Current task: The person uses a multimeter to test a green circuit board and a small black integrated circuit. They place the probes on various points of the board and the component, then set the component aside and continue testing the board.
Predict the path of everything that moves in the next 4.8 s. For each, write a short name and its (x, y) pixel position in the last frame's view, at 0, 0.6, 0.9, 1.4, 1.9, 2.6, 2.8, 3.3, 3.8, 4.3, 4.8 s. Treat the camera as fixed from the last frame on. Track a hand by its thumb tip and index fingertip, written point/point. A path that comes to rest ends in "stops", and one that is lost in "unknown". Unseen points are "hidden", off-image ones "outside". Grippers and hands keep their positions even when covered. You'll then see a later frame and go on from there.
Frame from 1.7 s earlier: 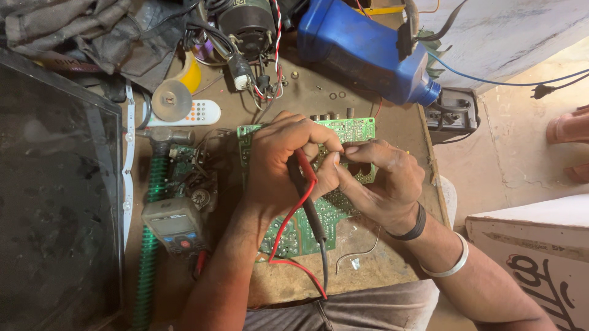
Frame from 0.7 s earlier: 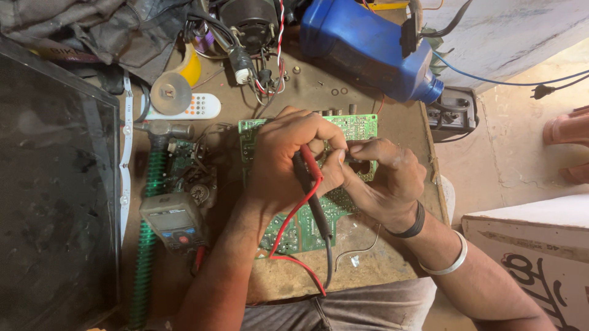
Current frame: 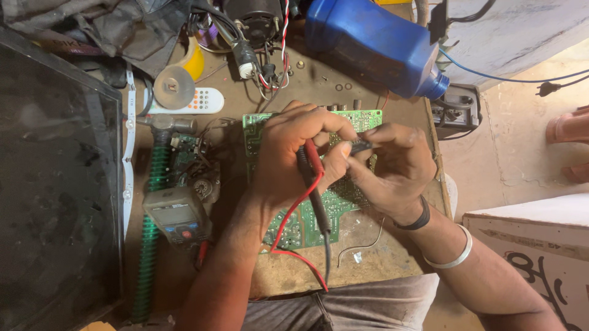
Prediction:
small black integrated circuit: (360, 146) (367, 145) (370, 144) (374, 140) (371, 131) stops
red and black multimeter probes: (310, 170) (312, 172) (315, 173) (323, 173) (319, 168) stops
left hand: (345, 152)/(345, 136) (347, 151)/(350, 139) (348, 151)/(353, 139) (360, 143)/(357, 137) (359, 136)/(356, 125) (357, 140)/(360, 127) (358, 138)/(359, 129) (359, 140)/(362, 128) (360, 141)/(356, 128) stops
right hand: (348, 158)/(374, 133) (366, 156)/(379, 117) (371, 155)/(379, 118) (378, 149)/(381, 108) (369, 141)/(387, 100) (369, 141)/(384, 103) (369, 141)/(384, 104) (369, 141)/(383, 105) (370, 142)/(382, 104) (372, 142)/(387, 104) (371, 145)/(387, 105)

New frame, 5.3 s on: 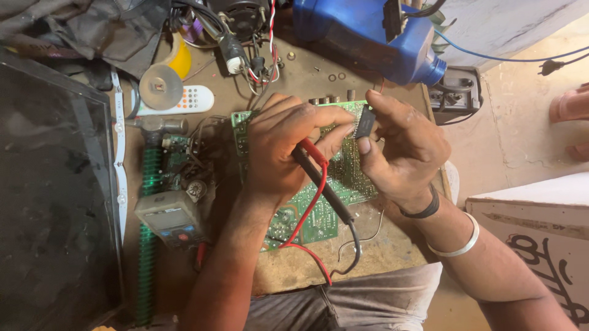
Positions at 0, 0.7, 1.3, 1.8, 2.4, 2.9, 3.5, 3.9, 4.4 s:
small black integrated circuit: (365, 123) (365, 125) (365, 126) (369, 122) (356, 131) (354, 134) (353, 136) stops
red and black multimeter probes: (311, 161) (310, 162) (309, 164) (309, 162) (306, 170) (304, 167) (301, 163) (298, 166) (298, 167)
left hand: (354, 128)/(344, 120) (352, 131)/(345, 121) (351, 133)/(343, 122) (351, 131)/(345, 117) (341, 137)/(340, 126) (338, 140)/(338, 129) (338, 142)/(333, 135) stops
right hand: (365, 135)/(379, 93) (364, 137)/(379, 95) (363, 137)/(379, 97) (367, 135)/(384, 91) (349, 140)/(371, 113) (347, 144)/(370, 120) (346, 145)/(370, 125) (349, 149)/(369, 115) (351, 148)/(368, 113)

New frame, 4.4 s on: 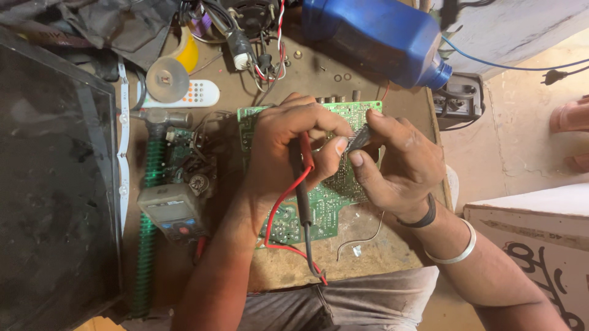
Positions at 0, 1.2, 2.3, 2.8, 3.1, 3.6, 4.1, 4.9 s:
small black integrated circuit: (360, 139) (359, 139) (353, 141) (358, 135) (355, 136) (358, 136) (370, 121) (363, 135)
left hand: (341, 141)/(342, 134) (339, 141)/(341, 134) (336, 150)/(339, 137) (341, 148)/(343, 131) (340, 144)/(341, 129) (339, 139)/(340, 127) (339, 136)/(348, 119) (349, 146)/(341, 137)
right hand: (355, 148)/(374, 113) (355, 147)/(372, 111) (347, 148)/(367, 125) (348, 141)/(373, 122) (343, 145)/(373, 127) (346, 147)/(377, 127) (362, 136)/(390, 98) (357, 146)/(378, 114)

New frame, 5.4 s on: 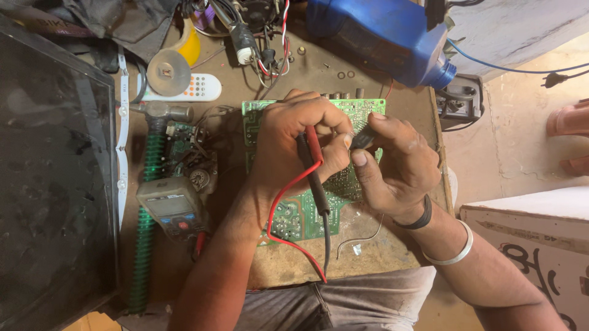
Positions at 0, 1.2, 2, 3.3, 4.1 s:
small black integrated circuit: (363, 138) (371, 133) (393, 122) (365, 111) (380, 138)
red and black multimeter probes: (310, 160) (313, 163) (265, 158) (240, 122) (235, 122)
left hand: (347, 143)/(339, 139) (352, 143)/(352, 131) (312, 109)/(338, 107) (177, 123)/(154, 64) (177, 123)/(162, 61)
right hand: (355, 150)/(375, 118) (369, 144)/(386, 105) (395, 124)/(403, 91) (381, 99)/(388, 90) (391, 100)/(384, 100)

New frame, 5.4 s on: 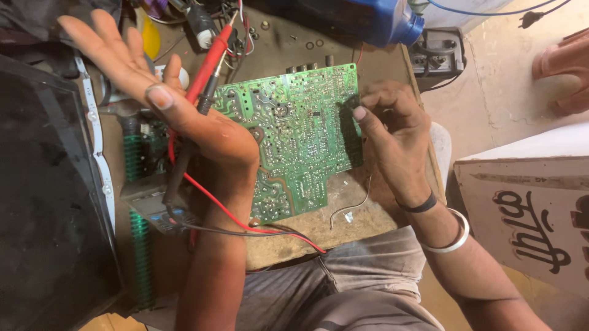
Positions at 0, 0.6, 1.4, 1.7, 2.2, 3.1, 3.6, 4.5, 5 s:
small black integrated circuit: (354, 103) (356, 112) (354, 130) (368, 135) (358, 137) (352, 134) (349, 136) (348, 146) (355, 144)
red and black multimeter probes: (197, 99) (207, 100) (206, 92) (228, 79) (291, 108) (292, 112) (289, 115) (292, 107) (293, 105)
left hand: (122, 101)/(128, 38) (121, 103)/(139, 38) (149, 71)/(180, 19) (206, 63)/(233, 24) (319, 79)/(302, 44) (318, 80)/(305, 51) (318, 78)/(301, 50) (299, 71)/(286, 81) (303, 74)/(285, 86)
right hand: (360, 114)/(366, 106) (353, 120)/(357, 102) (355, 139)/(359, 125) (366, 145)/(380, 132) (357, 146)/(367, 133) (350, 140)/(358, 122) (346, 141)/(356, 125) (352, 146)/(359, 136) (360, 149)/(370, 128)

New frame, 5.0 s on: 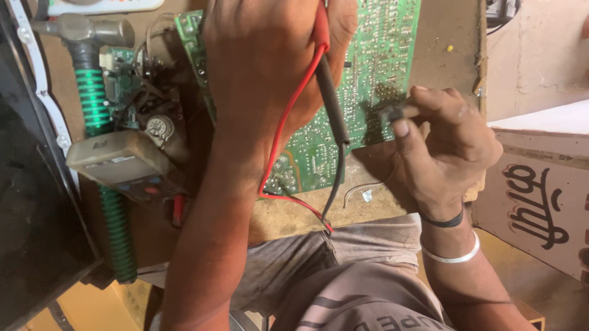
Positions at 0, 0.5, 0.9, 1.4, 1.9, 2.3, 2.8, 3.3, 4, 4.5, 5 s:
small black integrated circuit: (393, 112) (415, 108) (416, 92) (404, 111) (418, 107) (415, 107) (448, 99) (440, 102) stops
red and black multimeter probes: (321, 51) (321, 47) (322, 49) (321, 48) (323, 50) (323, 50) (388, 138) (385, 139) (387, 137) stops
left hand: outside/(312, 15) outside/(315, 4) outside outside outside outside (444, 95)/(456, 72) (434, 109)/(442, 88) (433, 109)/(431, 88) (431, 107)/(422, 87) (437, 109)/(431, 86)
right hand: (399, 120)/(421, 93) (423, 108)/(437, 89) (413, 101)/(435, 81) (390, 110)/(411, 98) (401, 118)/(433, 93) (402, 116)/(422, 106) (432, 117)/(455, 98) (433, 116)/(446, 103) (438, 115)/(451, 99) (434, 116)/(448, 91) (438, 118)/(445, 76)

